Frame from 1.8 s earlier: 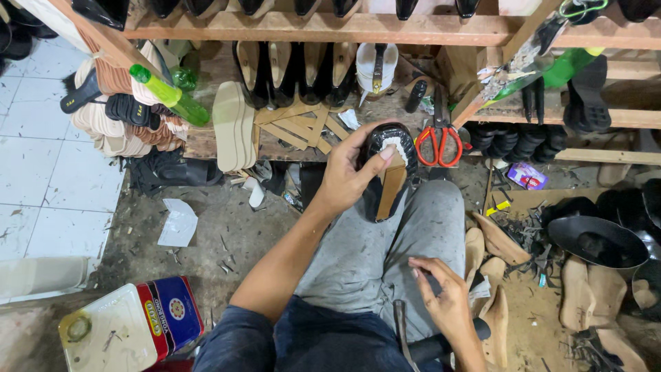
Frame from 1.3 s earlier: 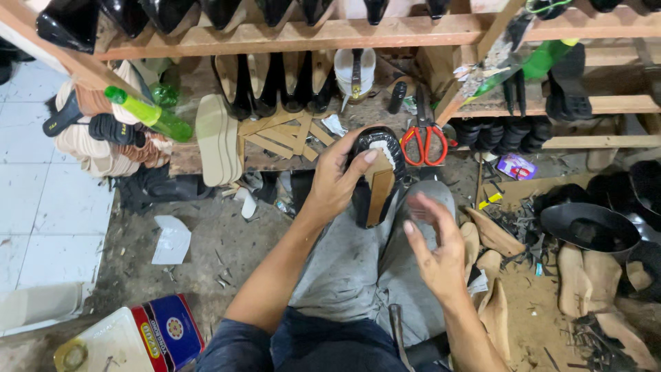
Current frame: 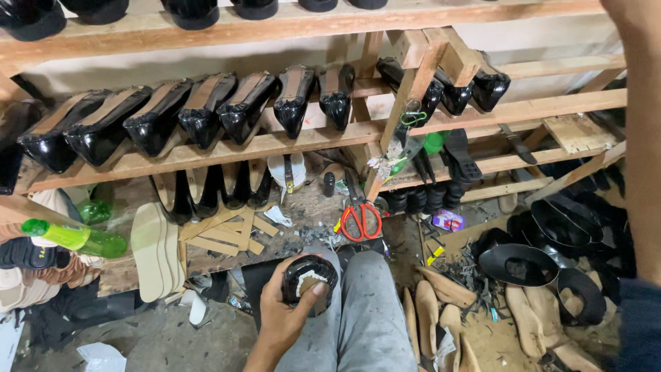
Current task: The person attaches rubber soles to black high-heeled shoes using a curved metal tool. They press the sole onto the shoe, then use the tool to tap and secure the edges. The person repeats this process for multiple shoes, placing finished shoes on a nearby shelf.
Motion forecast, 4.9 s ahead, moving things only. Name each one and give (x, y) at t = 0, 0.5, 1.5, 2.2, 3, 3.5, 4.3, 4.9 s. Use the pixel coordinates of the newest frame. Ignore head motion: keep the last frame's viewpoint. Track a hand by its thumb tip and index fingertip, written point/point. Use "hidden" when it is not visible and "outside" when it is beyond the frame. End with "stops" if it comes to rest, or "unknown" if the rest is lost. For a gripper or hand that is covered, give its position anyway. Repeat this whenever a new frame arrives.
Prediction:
black shoe on wooden last: (309, 283) (312, 283) (304, 289) (301, 290) (299, 296) (302, 299) (308, 307) (290, 323)
black rubber sole: hidden hidden (572, 94) (424, 239) (318, 318) (320, 321) (317, 325) (303, 338)
left hand: (321, 286)/(310, 259) (323, 286)/(311, 258) (314, 289)/(300, 262) (303, 271)/(290, 247) (308, 299)/(299, 259) (312, 297)/(304, 265) (309, 305)/(305, 272) (291, 306)/(289, 285)
right hand: (579, 2)/outside outside (652, 50)/(587, 39) (421, 258)/(430, 230) (332, 307)/(333, 302) (335, 313)/(337, 310) (331, 317)/(334, 316) (313, 328)/(318, 332)

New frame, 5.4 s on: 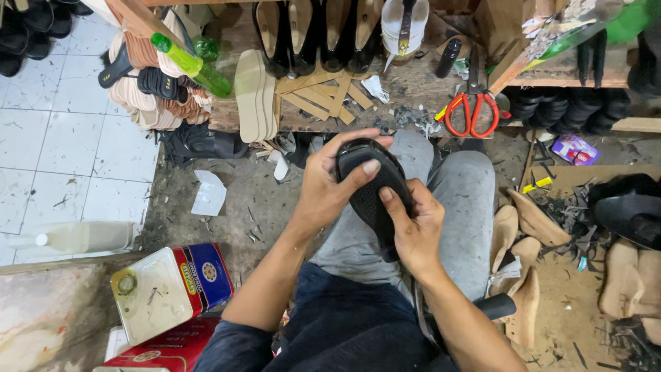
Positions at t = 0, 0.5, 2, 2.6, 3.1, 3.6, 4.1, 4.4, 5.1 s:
black shoe on wooden last: (370, 184) (356, 178) (357, 161) (417, 162) (432, 240) (434, 249) (431, 246) (429, 246) (435, 244)
black rubber sole: (377, 198) (362, 183) (362, 160) (419, 167) (436, 272) (430, 264) (426, 257) (425, 258) (428, 267)
left hand: (373, 162)/(375, 136) (347, 142)/(350, 119) (358, 144)/(345, 122) (397, 164)/(372, 138) (405, 280)/(403, 253) (430, 237)/(428, 219) (428, 233)/(425, 217) (428, 231)/(422, 218) (448, 244)/(438, 204)
right hand: (386, 190)/(390, 200) (371, 192)/(369, 197) (375, 168)/(373, 182) (474, 212)/(466, 199) (445, 257)/(468, 240) (450, 248)/(468, 237) (446, 242)/(459, 233) (446, 241)/(458, 234) (441, 254)/(508, 212)

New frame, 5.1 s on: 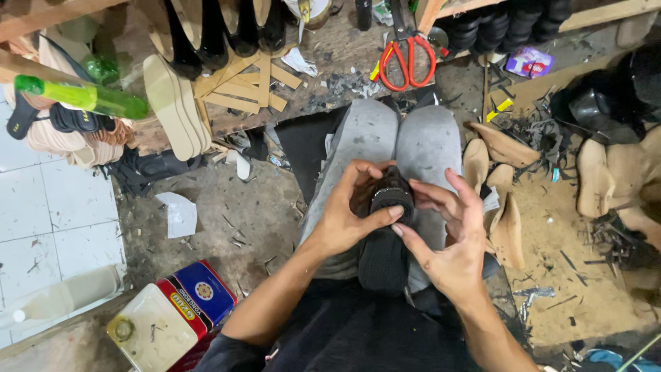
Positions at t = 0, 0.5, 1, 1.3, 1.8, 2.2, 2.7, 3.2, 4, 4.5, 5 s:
black shoe on wooden last: (386, 217) (430, 157) (431, 159) (406, 164) (395, 166) (374, 157) (350, 152) (356, 156) (373, 155) (381, 158) (382, 157)
black rubber sole: (385, 243) (432, 185) (434, 187) (407, 192) (393, 200) (377, 183) (348, 175) (356, 173) (374, 175) (385, 177) (387, 175)
left hand: (400, 213)/(382, 172) (444, 205)/(465, 140) (446, 200)/(459, 158) (420, 208)/(431, 159) (409, 215)/(414, 175) (382, 193)/(374, 152) (350, 186)/(343, 143) (344, 173)/(334, 148) (364, 173)/(344, 147) (383, 181)/(375, 144) (395, 172)/(386, 141)
right hand: (395, 226)/(448, 166) (446, 187)/(471, 168) (446, 187)/(471, 173) (419, 194)/(442, 180) (409, 196)/(428, 188) (373, 184)/(412, 155) (363, 177)/(372, 167) (359, 177)/(372, 147) (382, 173)/(391, 161) (410, 179)/(410, 167) (408, 176)/(414, 160)

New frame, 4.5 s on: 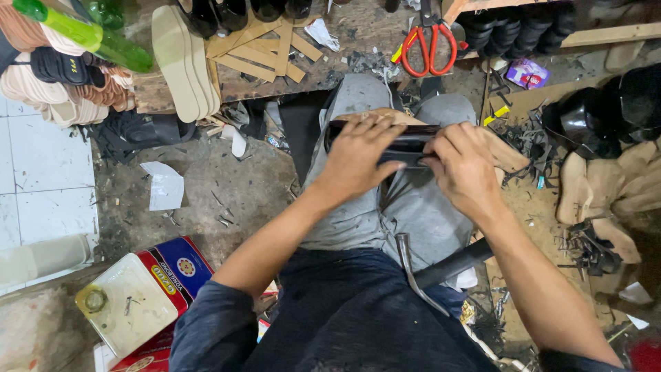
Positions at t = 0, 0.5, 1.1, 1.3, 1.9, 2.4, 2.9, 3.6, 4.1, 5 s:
black shoe on wooden last: (401, 139) (402, 138) (394, 140) (394, 138) (395, 142) (395, 142) (396, 144) (464, 114) (428, 133) (430, 142)
black rubber sole: (403, 159) (405, 157) (392, 160) (391, 158) (391, 159) (391, 159) (394, 162) (464, 126) (422, 149) (426, 162)
left hand: (399, 164)/(395, 125) (412, 155)/(406, 124) (431, 160)/(439, 127) (429, 159)/(436, 127) (444, 160)/(450, 129) (442, 162)/(447, 131) (457, 166)/(463, 134) (454, 129)/(456, 87) (423, 163)/(427, 112) (429, 169)/(433, 138)
right hand: (427, 163)/(431, 150) (426, 160)/(436, 143) (446, 161)/(452, 149) (447, 163)/(461, 144) (460, 158)/(467, 146) (449, 161)/(460, 137) (466, 165)/(481, 153) (460, 149)/(536, 75) (432, 157)/(462, 134) (431, 168)/(457, 154)

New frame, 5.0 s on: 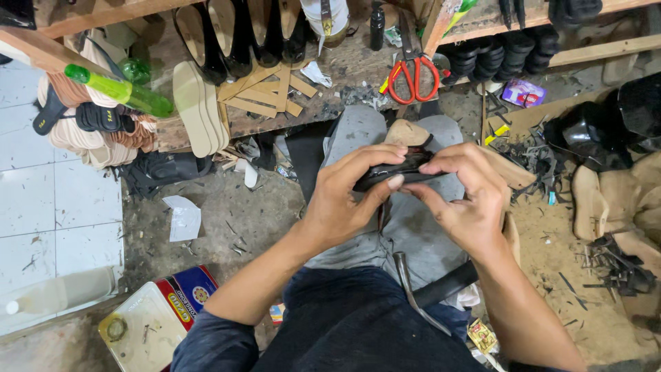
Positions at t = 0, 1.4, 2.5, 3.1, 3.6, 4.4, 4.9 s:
black shoe on wooden last: (403, 160) (372, 157) (381, 157) (378, 160) (370, 157) stops
black rubber sole: (401, 179) (371, 172) (384, 172) (379, 172) (371, 170) stops
left hand: (402, 185)/(401, 157) (350, 173)/(345, 149) (391, 173)/(379, 164) (369, 179)/(366, 163) (365, 175)/(358, 158) (338, 170)/(335, 151) (323, 172)/(323, 154)
right hand: (410, 185)/(429, 170) (382, 183)/(403, 148) (414, 174)/(429, 146) (402, 180)/(398, 150) (385, 174)/(387, 147) (349, 173)/(348, 147) (348, 177)/(348, 147)

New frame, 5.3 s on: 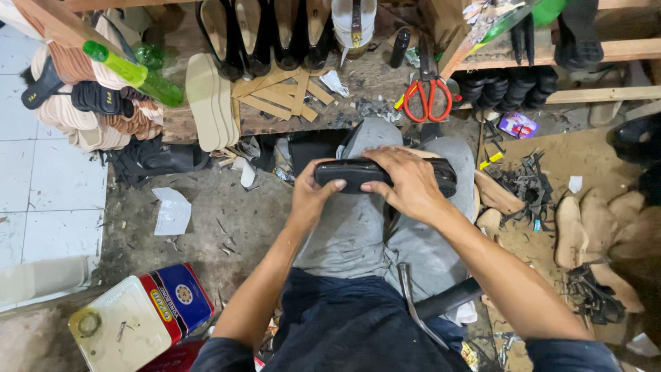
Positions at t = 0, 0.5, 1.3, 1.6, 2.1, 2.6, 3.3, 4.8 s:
black shoe on wooden last: (382, 173) (374, 223) (379, 243) (376, 242) (380, 237) (380, 241) (378, 235) (411, 189)
black rubber sole: (378, 182) (380, 225) (399, 245) (394, 244) (399, 238) (400, 241) (400, 235) (437, 210)
curved metal hammer with black handle: (436, 302) (428, 297) (447, 245) (441, 230) (435, 210) (442, 193) (455, 159) (492, 262)
left hand: (343, 180)/(336, 157) (354, 151)/(393, 159) (404, 167)/(419, 186) (398, 161)/(411, 189) (396, 161)/(412, 191) (400, 166)/(414, 194) (397, 153)/(414, 173) (457, 156)/(474, 183)
right hand: (365, 188)/(368, 152) (422, 288)/(412, 267) (443, 228)/(432, 216) (426, 224)/(420, 216) (427, 198)/(418, 194) (430, 191)/(424, 188) (425, 165)/(416, 162) (488, 247)/(483, 225)

